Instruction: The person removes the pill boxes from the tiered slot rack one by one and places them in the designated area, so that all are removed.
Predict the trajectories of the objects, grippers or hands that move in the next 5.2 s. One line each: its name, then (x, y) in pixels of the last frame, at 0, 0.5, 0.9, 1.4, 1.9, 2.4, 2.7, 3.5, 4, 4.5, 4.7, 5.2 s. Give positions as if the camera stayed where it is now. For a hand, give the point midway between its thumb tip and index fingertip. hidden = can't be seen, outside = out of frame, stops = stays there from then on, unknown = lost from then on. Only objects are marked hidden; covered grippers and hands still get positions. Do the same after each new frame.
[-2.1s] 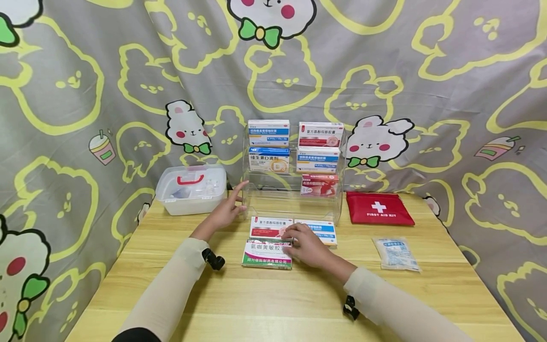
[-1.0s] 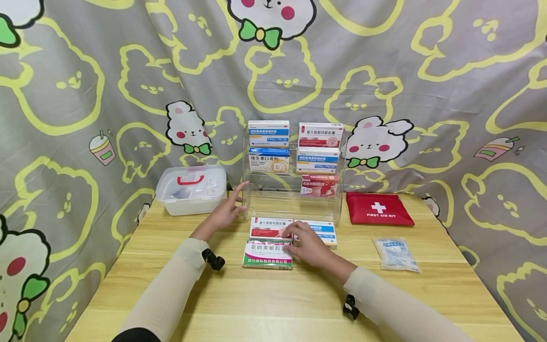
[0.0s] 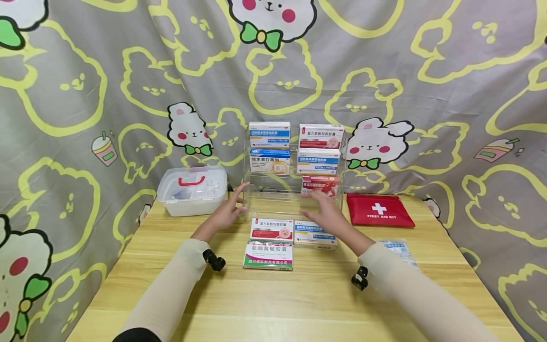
red pill box: (320, 186) (319, 187) (319, 187) (318, 188) (316, 188) (316, 189) (315, 186) (316, 179) (316, 178) (314, 194) (313, 203) (314, 229)
right hand: (301, 205) (314, 182) (316, 179) (317, 181) (314, 181) (315, 180) (315, 178) (318, 170) (317, 169) (314, 186) (313, 196) (314, 220)

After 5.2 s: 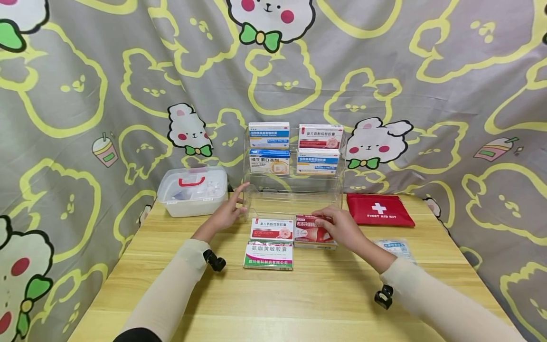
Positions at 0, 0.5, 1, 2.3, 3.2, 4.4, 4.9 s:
red pill box: (314, 229) (315, 247) (315, 251) (314, 261) stops
right hand: (314, 220) (315, 236) (313, 244) (311, 254) (311, 253) (306, 225) (296, 201)

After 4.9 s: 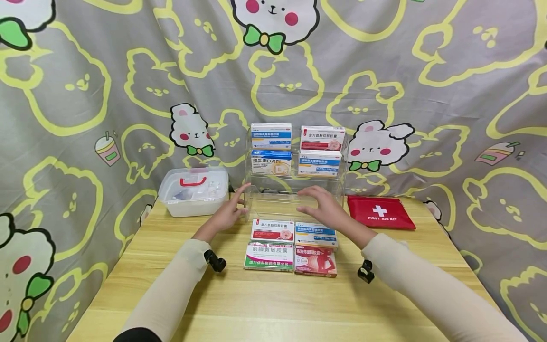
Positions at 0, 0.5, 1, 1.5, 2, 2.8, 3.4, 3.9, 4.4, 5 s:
vitamin D drops box with blue edge and orange logo: (271, 163) (271, 163) (271, 163) (271, 163) (272, 163) (272, 163) (276, 157) (278, 153) (278, 150) (281, 161)
right hand: (297, 203) (288, 176) (285, 154) (286, 153) (284, 154) (284, 156) (289, 149) (293, 145) (294, 142) (297, 153)

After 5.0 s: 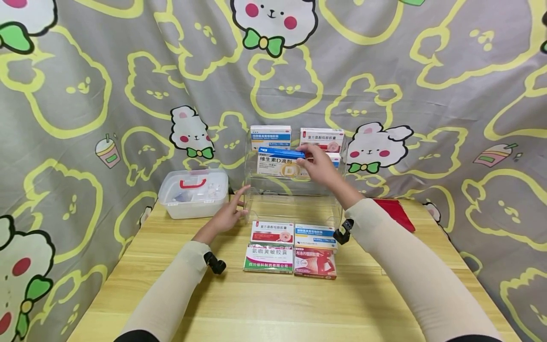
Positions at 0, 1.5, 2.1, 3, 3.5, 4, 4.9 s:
vitamin D drops box with blue edge and orange logo: (280, 162) (273, 258) (270, 271) (268, 287) stops
right hand: (296, 154) (287, 248) (282, 265) (282, 280) (281, 280) (282, 277) (287, 241)

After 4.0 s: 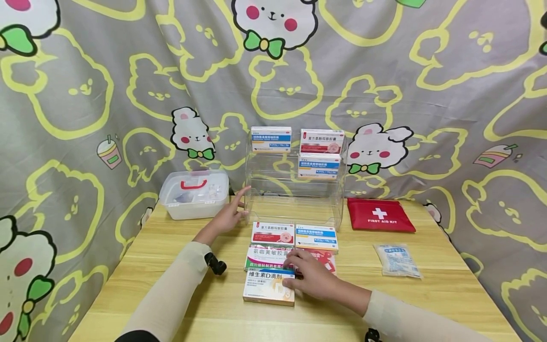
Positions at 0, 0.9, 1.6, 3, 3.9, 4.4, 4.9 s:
right hand: (282, 277) (287, 241) (299, 201) (318, 153) stops

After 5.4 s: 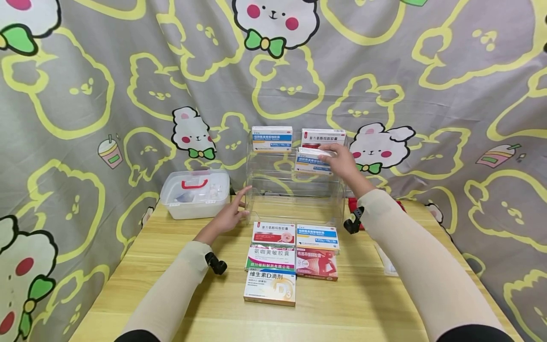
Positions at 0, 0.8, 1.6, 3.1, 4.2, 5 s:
white and blue pill box with yellow stripe: (315, 161) (319, 150) (315, 170) (322, 248) (324, 283) (323, 291)
right hand: (320, 152) (324, 140) (320, 160) (325, 240) (322, 274) (320, 283)

